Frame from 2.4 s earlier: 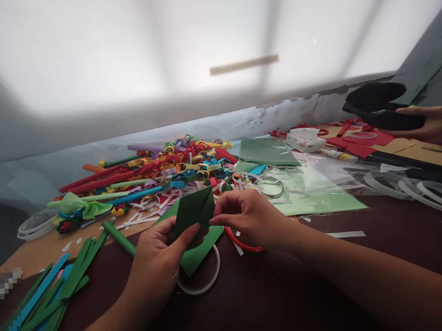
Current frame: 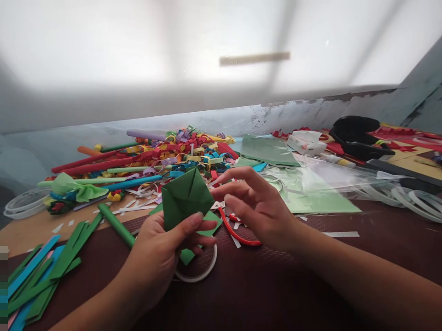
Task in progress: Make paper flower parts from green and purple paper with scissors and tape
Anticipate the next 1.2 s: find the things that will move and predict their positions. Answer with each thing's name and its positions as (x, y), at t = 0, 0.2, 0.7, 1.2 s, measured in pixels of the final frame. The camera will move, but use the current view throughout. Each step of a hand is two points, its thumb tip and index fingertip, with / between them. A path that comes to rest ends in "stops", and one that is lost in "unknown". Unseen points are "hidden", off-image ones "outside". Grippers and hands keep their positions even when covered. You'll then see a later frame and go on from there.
folded green paper leaf: (186, 200) (201, 209) (208, 201) (211, 196)
left hand: (209, 212)/(206, 214) (217, 222)/(217, 236) (215, 221)/(213, 209) (214, 214)/(207, 216)
right hand: (223, 199)/(212, 190) (220, 222)/(206, 229) (211, 212)/(222, 209) (215, 197)/(223, 179)

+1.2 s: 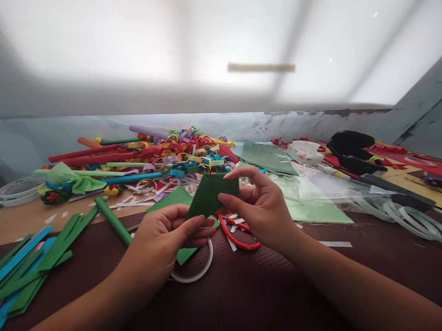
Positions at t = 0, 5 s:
folded green paper leaf: (213, 196) (214, 294)
right hand: (217, 197)/(225, 180) (266, 312)/(255, 279)

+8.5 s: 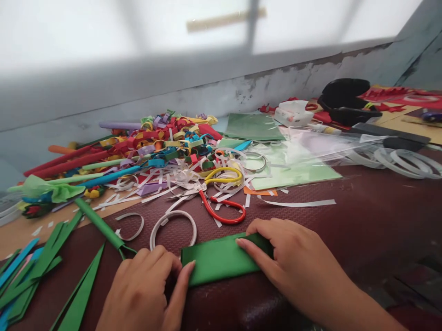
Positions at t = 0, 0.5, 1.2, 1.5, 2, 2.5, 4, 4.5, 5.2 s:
green square paper sheet: (224, 258) (196, 239) (191, 259) (191, 261) (191, 264) (187, 268) (173, 244) (167, 244) (173, 257)
left hand: (188, 267)/(177, 278) (145, 262)/(136, 251) (153, 264)/(161, 236) (153, 269)/(163, 239) (147, 262)/(164, 245) (139, 259)/(147, 251) unknown
right hand: (242, 238)/(245, 238) (203, 254)/(186, 243) (115, 271)/(142, 257) (120, 272)/(140, 258) (148, 215)/(159, 215) (127, 272)/(149, 260) (125, 256)/(150, 245) (130, 249)/(161, 238) (125, 255)/(155, 240)

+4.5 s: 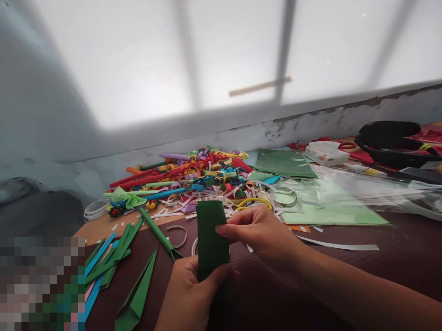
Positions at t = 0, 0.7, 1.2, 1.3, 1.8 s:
green square paper sheet: (213, 250) (216, 261) stops
right hand: (209, 236)/(219, 238) (210, 237)/(216, 238) (213, 231)/(220, 232) (223, 211)/(227, 214) (216, 231)/(227, 234)

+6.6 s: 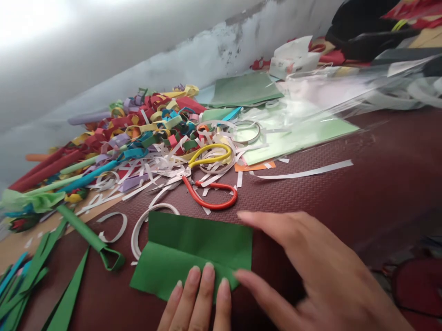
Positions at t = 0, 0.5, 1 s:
right hand: (247, 258)/(240, 227) (254, 256)/(230, 239) (256, 271)/(238, 260)

